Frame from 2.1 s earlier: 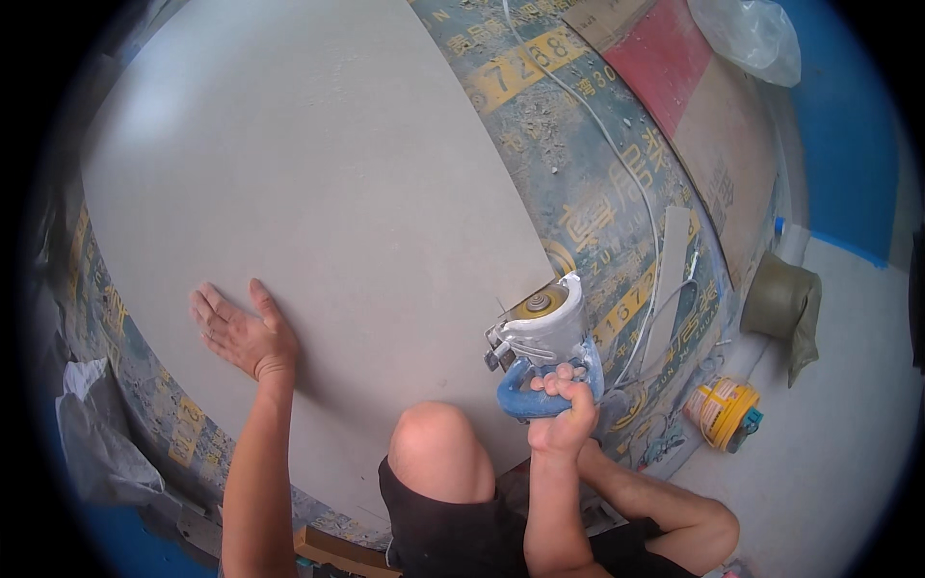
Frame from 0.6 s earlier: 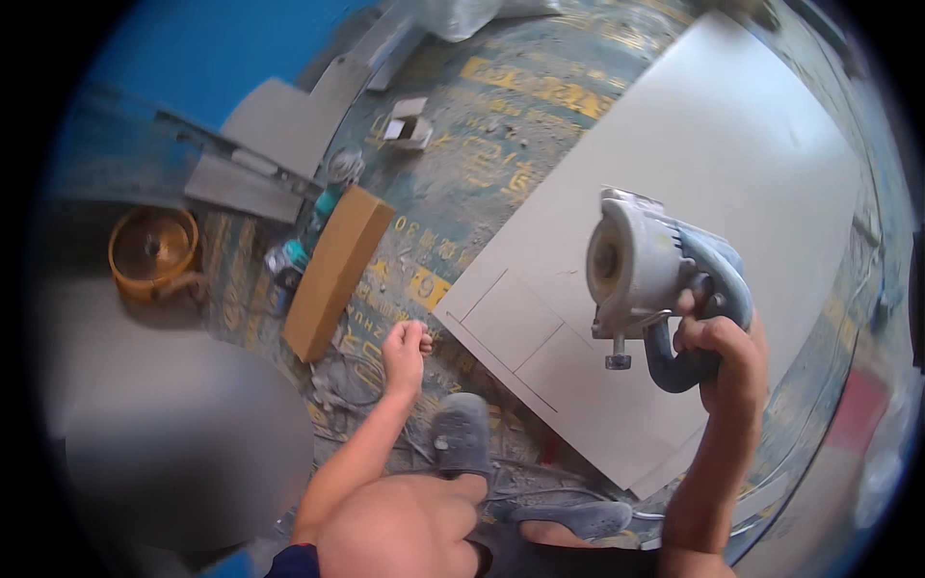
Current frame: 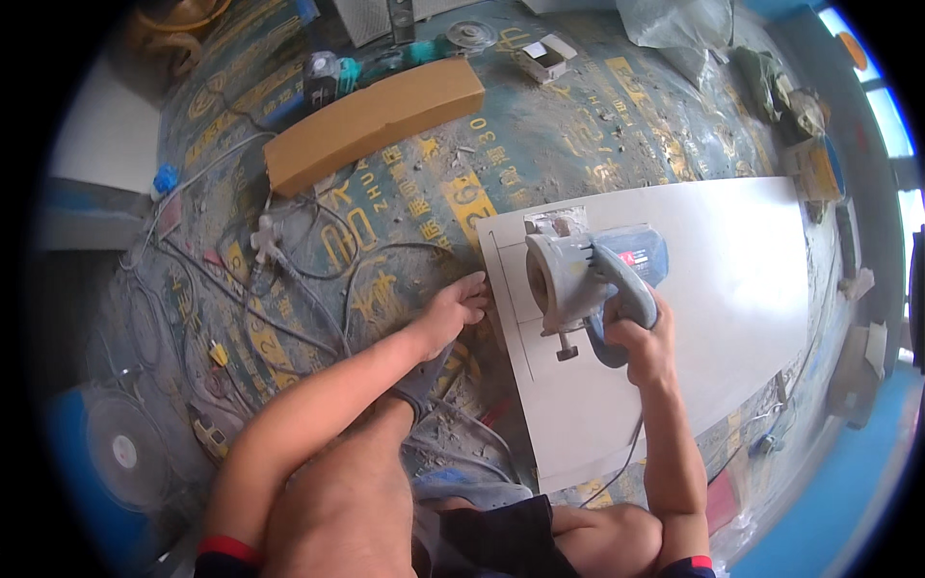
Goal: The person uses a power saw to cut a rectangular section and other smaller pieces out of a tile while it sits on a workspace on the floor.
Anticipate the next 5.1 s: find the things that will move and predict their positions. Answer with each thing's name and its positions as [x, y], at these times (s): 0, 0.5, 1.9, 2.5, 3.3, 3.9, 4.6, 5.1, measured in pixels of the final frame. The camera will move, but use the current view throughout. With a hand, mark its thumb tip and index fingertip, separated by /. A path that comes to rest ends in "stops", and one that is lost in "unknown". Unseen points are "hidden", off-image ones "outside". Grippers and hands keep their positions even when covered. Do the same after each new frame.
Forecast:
handheld power saw: [590, 282] [565, 279] [556, 274] [552, 267] [552, 268] [556, 278] [558, 292] [560, 300]
left hand: [478, 317]/[482, 277] [494, 333]/[503, 279] [498, 335]/[509, 270] [498, 333]/[510, 270] [495, 335]/[507, 270] [496, 334]/[507, 276] [492, 328]/[488, 279] [491, 326]/[486, 278]
right hand: [618, 327]/[614, 306] [589, 326]/[586, 307] [585, 309]/[580, 297] [583, 299]/[579, 288] [582, 299]/[572, 278] [586, 309]/[581, 297] [587, 324]/[580, 307] [590, 331]/[584, 318]

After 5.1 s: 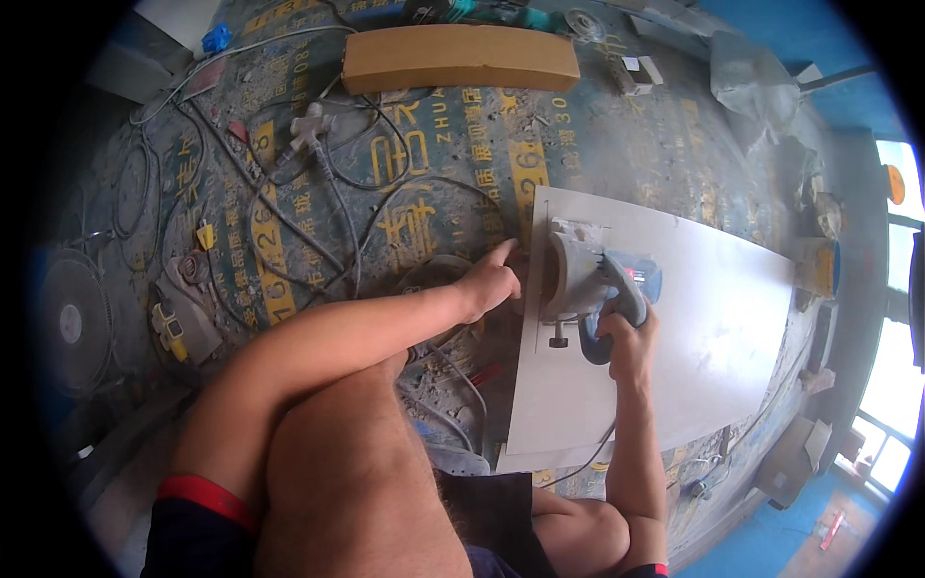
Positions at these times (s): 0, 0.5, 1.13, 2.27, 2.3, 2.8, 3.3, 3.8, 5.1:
handheld power saw: [594, 283] [594, 281] [678, 278] [656, 273] [656, 273] [654, 279] [654, 288] stops
left hand: [511, 289]/[514, 243] [508, 291]/[511, 245] [471, 280]/[462, 279] [474, 301]/[459, 304] stops
right hand: [613, 319]/[610, 306] [611, 321]/[609, 305] [692, 325]/[693, 307] [672, 311]/[670, 294] [671, 310]/[670, 293] [669, 316]/[668, 301] [670, 324]/[667, 308] [669, 327]/[666, 313] [669, 319]/[666, 305]

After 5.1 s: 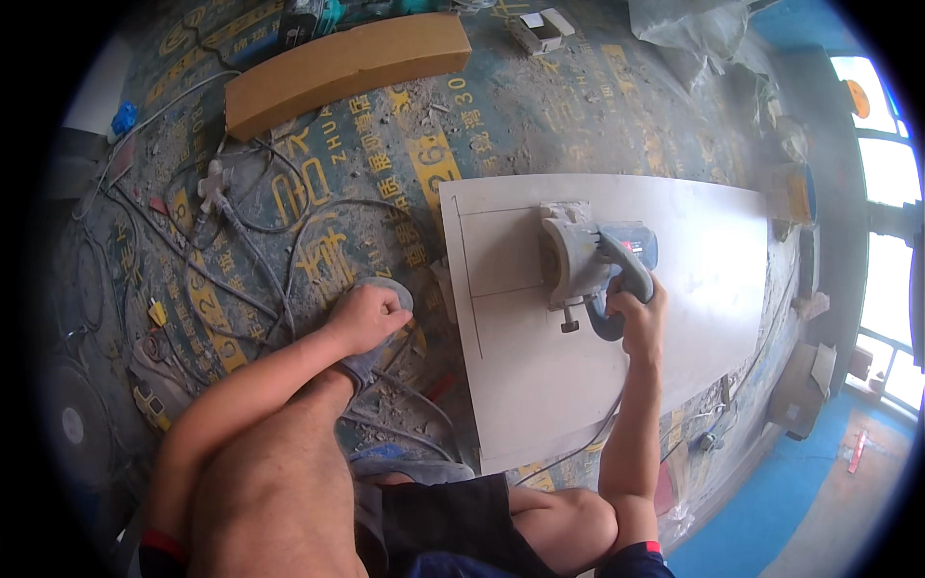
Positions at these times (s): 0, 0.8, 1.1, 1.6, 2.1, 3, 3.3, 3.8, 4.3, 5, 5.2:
handheld power saw: [593, 263] [593, 256] [592, 252] [592, 244] [591, 240] [649, 297] [636, 379] [546, 365] [530, 346] stops
left hand: [408, 315]/[391, 319] [409, 319]/[393, 320] [409, 317]/[393, 319] [409, 319]/[395, 319] [410, 319]/[395, 320] [418, 359]/[402, 351] [458, 416]/[448, 409] [452, 373]/[441, 385] [464, 336]/[442, 369] stops
right hand: [622, 295]/[616, 280] [621, 287]/[615, 270] [621, 283]/[615, 267] [620, 275]/[614, 261] [620, 269]/[614, 255] [675, 347]/[670, 329] [690, 407]/[679, 402] [559, 418]/[565, 410] [522, 396]/[538, 388] [521, 387]/[536, 381] [518, 389]/[535, 382]

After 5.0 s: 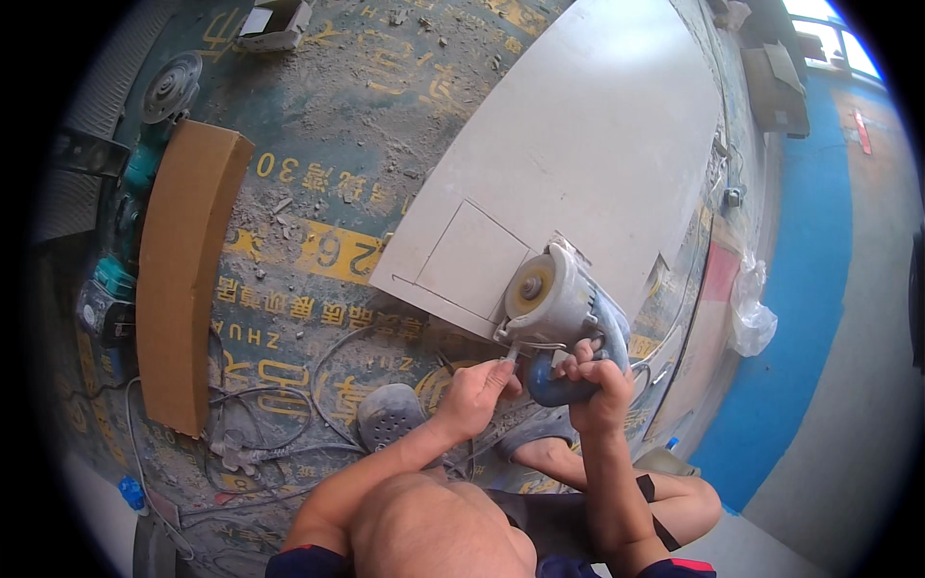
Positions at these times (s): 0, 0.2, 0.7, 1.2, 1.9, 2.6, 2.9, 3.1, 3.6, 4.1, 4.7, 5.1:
handheld power saw: [561, 315] [561, 316] [557, 315] [560, 311] [558, 304] [556, 307] [552, 310] [555, 311] [548, 320] [544, 323] [541, 329] [565, 324]
left hand: [509, 362]/[515, 386] [508, 363]/[513, 387] [507, 360]/[511, 388] [513, 349]/[514, 381] [517, 342]/[517, 376] [516, 341]/[520, 374] [516, 345]/[519, 377] [515, 348]/[518, 376] [507, 353]/[512, 382] [502, 357]/[509, 386] [499, 361]/[505, 390] [520, 362]/[522, 390]
right hand: [589, 367]/[595, 348] [588, 369]/[594, 346] [586, 365]/[590, 348] [593, 349]/[596, 339] [596, 335]/[598, 327] [593, 335]/[595, 325] [594, 340]/[596, 328] [593, 344]/[595, 330] [584, 355]/[588, 347] [580, 361]/[583, 350] [576, 366]/[579, 351] [607, 371]/[607, 357]

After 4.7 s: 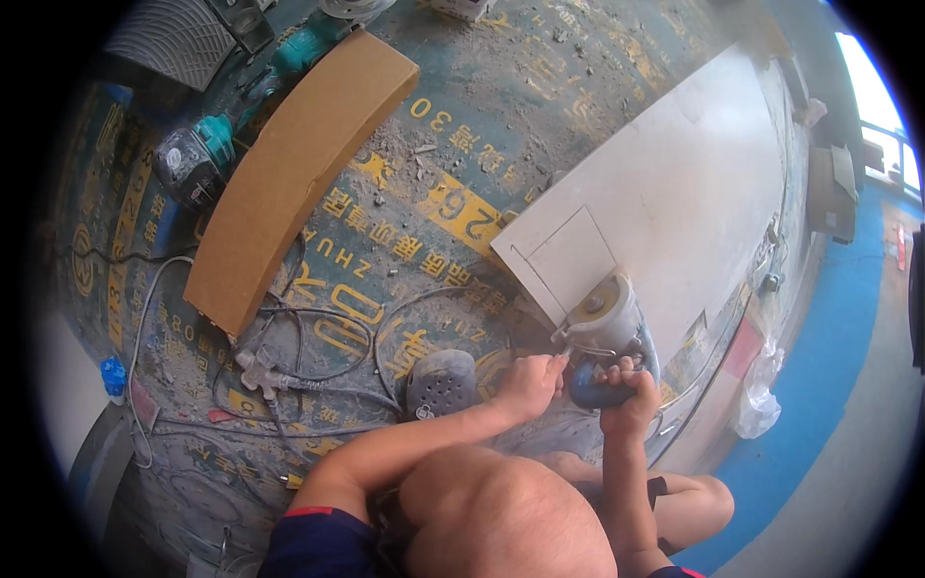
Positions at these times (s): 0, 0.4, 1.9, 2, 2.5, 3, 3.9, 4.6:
handheld power saw: [607, 337] [633, 335] [599, 276] [599, 276] [600, 270] [603, 266] [599, 264] [590, 270]
left hand: [564, 355]/[557, 386] [588, 358]/[575, 387] [542, 300]/[542, 318] [542, 300]/[541, 319] [545, 295]/[540, 318] [548, 290]/[544, 321] [545, 287]/[545, 322] [535, 293]/[537, 328]
right hand: [629, 376]/[633, 365] [658, 383]/[659, 372] [628, 322]/[630, 308] [629, 321]/[630, 308] [631, 313]/[632, 304] [632, 309]/[635, 302] [629, 306]/[631, 299] [620, 315]/[623, 308]

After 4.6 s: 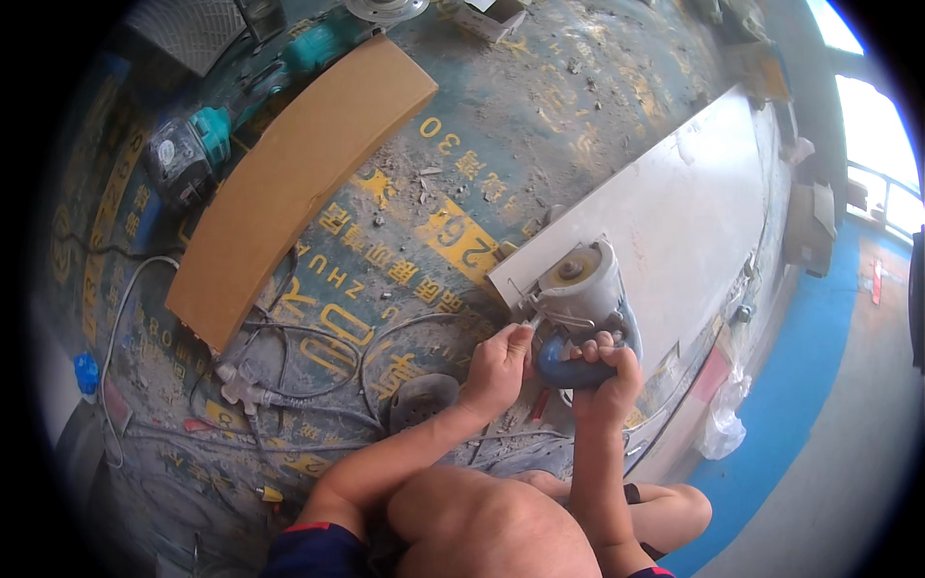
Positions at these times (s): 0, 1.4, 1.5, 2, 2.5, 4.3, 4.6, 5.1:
handheld power saw: [582, 306] [562, 319] [562, 319] [694, 359] [721, 463] [620, 466] stops
large light grey tile: [668, 237] [668, 237] [668, 237] [668, 237] [668, 237] [658, 235] [664, 233] [697, 246]
left hand: [527, 325]/[525, 358] [512, 337]/[512, 367] [511, 337]/[512, 367] [601, 374]/[582, 394] [533, 272]/[516, 278] [538, 174]/[519, 161] [578, 186]/[558, 166] [727, 254]/[716, 236]
right hand: [609, 351]/[612, 345] [595, 364]/[598, 351] [594, 364]/[598, 352] [723, 396]/[720, 389] [742, 463]/[736, 464] [570, 403]/[569, 408] [567, 399]/[565, 404] [575, 403]/[568, 402]

